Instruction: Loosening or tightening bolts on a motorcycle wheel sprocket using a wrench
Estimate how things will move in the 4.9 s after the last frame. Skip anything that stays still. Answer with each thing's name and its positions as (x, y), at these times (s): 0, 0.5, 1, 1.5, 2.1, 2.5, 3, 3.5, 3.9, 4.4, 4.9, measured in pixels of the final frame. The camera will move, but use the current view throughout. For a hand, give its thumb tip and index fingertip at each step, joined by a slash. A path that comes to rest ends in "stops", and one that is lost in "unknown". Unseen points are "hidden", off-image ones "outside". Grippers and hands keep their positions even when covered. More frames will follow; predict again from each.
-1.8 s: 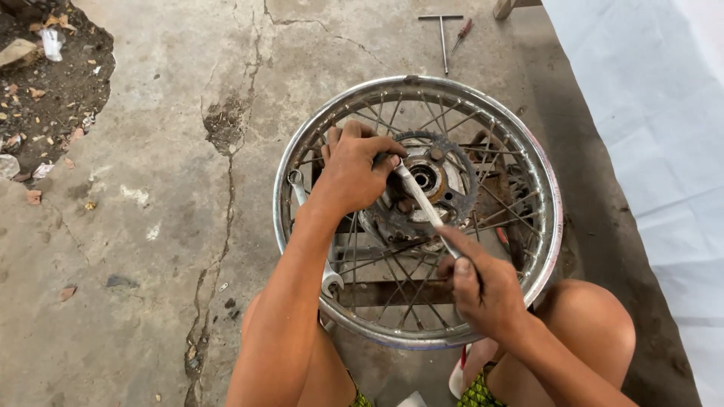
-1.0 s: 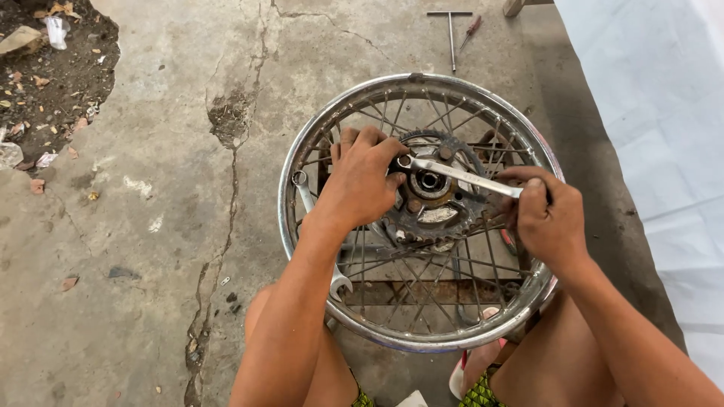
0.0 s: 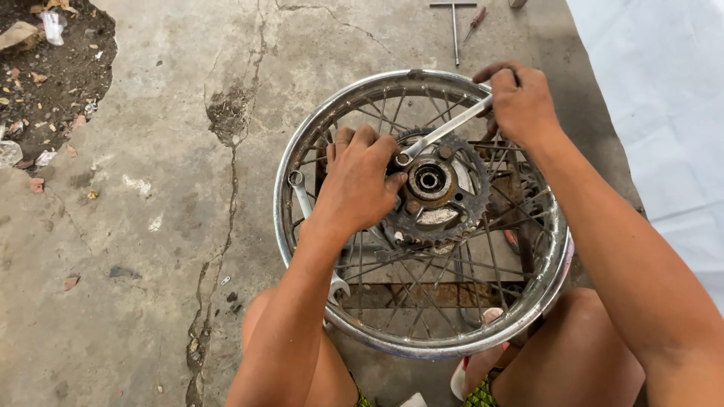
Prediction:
offset double ring wrench: (455, 123) (430, 105) (419, 96) (431, 81) (420, 230) (393, 236) (375, 229) (379, 231) (392, 240) (438, 235) (468, 209)
left hand: (399, 177)/(394, 153) (400, 175)/(389, 159) (413, 168)/(393, 158) (399, 151)/(392, 153) (397, 159)/(400, 150) (400, 164)/(407, 153) (399, 160)/(401, 159) (401, 161)/(409, 150) (400, 160)/(406, 159) (399, 161)/(402, 159) (404, 162)/(400, 159)
right hand: (500, 79)/(474, 81) (449, 52)/(433, 69) (420, 39)/(409, 54) (446, 7)/(426, 21) (412, 281)/(412, 279) (364, 311)/(372, 281) (338, 297)/(349, 272) (339, 296)/(348, 276) (374, 302)/(372, 290) (456, 282)/(446, 267) (522, 231)/(500, 219)

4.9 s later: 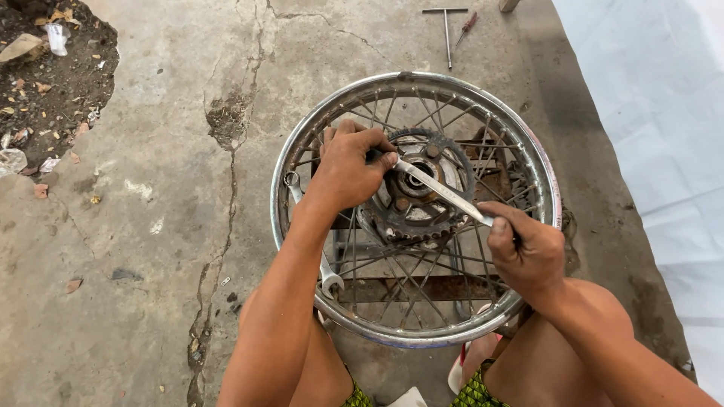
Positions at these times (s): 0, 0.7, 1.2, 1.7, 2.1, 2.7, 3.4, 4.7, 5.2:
offset double ring wrench: (455, 200) (461, 161) (447, 121) (420, 103) (397, 97) (379, 104) hidden (350, 204) (379, 221)
left hand: (393, 157)/(389, 155) (373, 167)/(384, 158) (368, 168)/(382, 153) (374, 162)/(381, 156) (373, 165)/(375, 162) (369, 172)/(373, 168) (245, 135)/(242, 119) (283, 125)/(288, 123) (376, 160)/(397, 146)
right hand: (506, 219)/(486, 209) (520, 149)/(492, 157) (491, 83)/(472, 94) (434, 50)/(433, 67) (390, 44)/(400, 52) (350, 55)/(363, 67) (286, 103)/(299, 110) (275, 262)/(304, 255) (338, 289)/(334, 275)

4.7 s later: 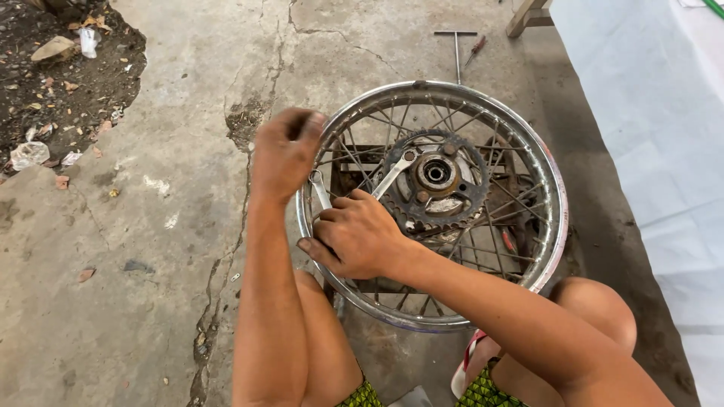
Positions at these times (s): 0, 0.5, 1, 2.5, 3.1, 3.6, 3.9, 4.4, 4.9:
offset double ring wrench: (377, 193) (406, 207) (464, 191) (503, 159) (454, 189) (429, 214) (408, 213) (415, 200) (443, 211)
dark sprocket bolt: (409, 156) (412, 154) (417, 154) (419, 145) (420, 143) (414, 151) (414, 151) (420, 146) (414, 151)
left hand: (320, 119)/(323, 119) (400, 157)/(420, 145) (409, 170)/(419, 149) (421, 154)/(409, 143) (410, 138)/(406, 145) (408, 151)/(410, 146) (409, 150)/(413, 146) (407, 150)/(417, 146) (408, 152)/(420, 150)
right hand: (307, 242)/(331, 240) (368, 265)/(362, 256) (509, 215)/(499, 180) (555, 168)/(544, 170) (468, 229)/(462, 223) (425, 262)/(426, 252) (386, 270)/(394, 253) (383, 251)/(394, 224) (452, 251)/(446, 235)

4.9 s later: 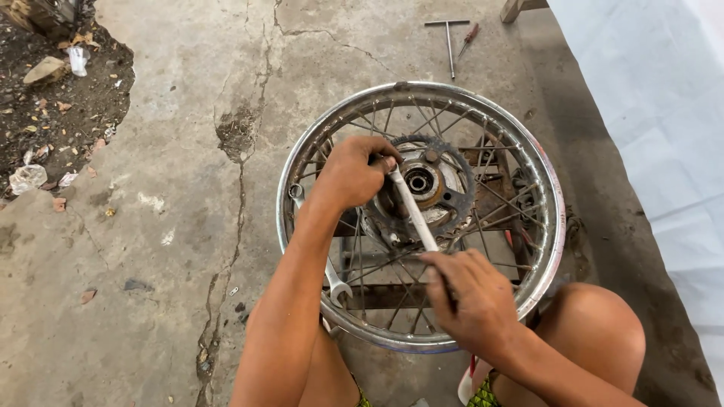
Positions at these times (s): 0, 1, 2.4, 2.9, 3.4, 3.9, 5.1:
offset double ring wrench: (421, 227) (449, 140) (431, 214) (416, 228) (454, 189) (449, 131) (451, 182)
right hand: (432, 270)/(424, 253) (486, 113)/(479, 107) (445, 257)/(433, 188) (428, 283)/(427, 277) (491, 203)/(490, 195) (466, 101)/(471, 94) (473, 185)/(490, 198)

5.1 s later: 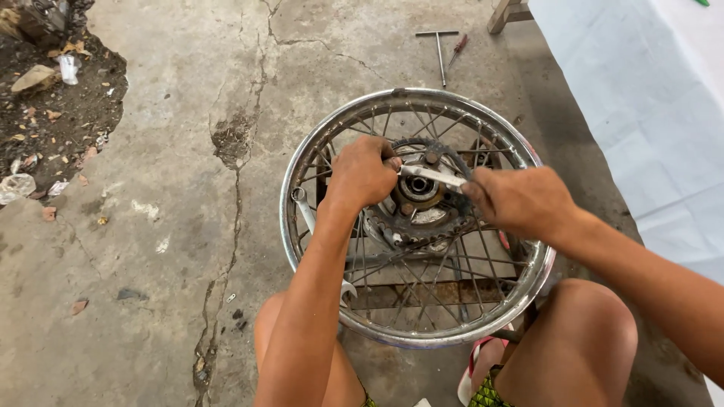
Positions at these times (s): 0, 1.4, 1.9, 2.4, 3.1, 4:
offset double ring wrench: (450, 181) (429, 201) (433, 246) (458, 273) (404, 231) (460, 231)
dark sprocket bolt: (397, 167) (373, 153) (423, 165) (455, 186) (506, 148) hidden
left hand: (396, 162)/(393, 167) (379, 150)/(367, 148) (415, 170)/(411, 154) (452, 194)/(449, 178) (387, 170)/(379, 164) (394, 212)/(403, 194)
right hand: (471, 184)/(488, 196) (453, 223)/(469, 221) (434, 167)/(431, 153) (468, 186)/(468, 182) (514, 157)/(512, 152) (496, 253)/(468, 226)

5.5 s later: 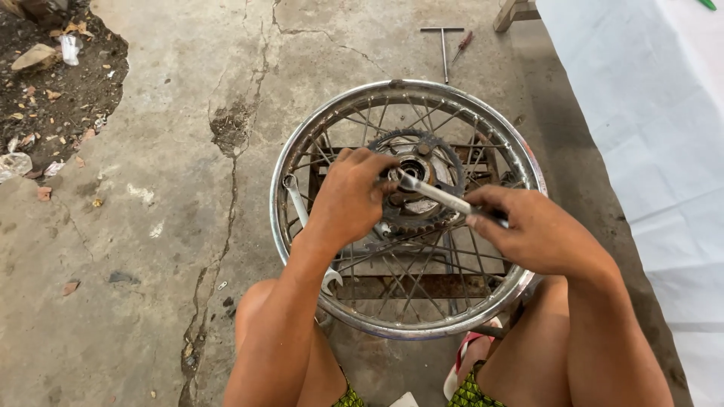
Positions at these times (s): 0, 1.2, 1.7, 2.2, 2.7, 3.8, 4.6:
offset double ring wrench: (454, 202) (506, 179) (531, 162) (564, 121) (523, 179) hidden hidden
silver combination wrench: (308, 230) (312, 232) (306, 212) (364, 171) (349, 171) (400, 153) (498, 138)
left hand: (393, 181)/(397, 163) (316, 216)/(284, 212) (299, 195)/(303, 207) (350, 147)/(354, 148) (320, 142)/(321, 148) (402, 155)/(398, 158) (411, 192)/(408, 156)
right hand: (478, 224)/(467, 212) (509, 190)/(510, 181) (547, 165)/(545, 157) (601, 126)/(585, 117) (529, 202)/(520, 194) (417, 190)/(408, 168) (479, 142)/(480, 129)

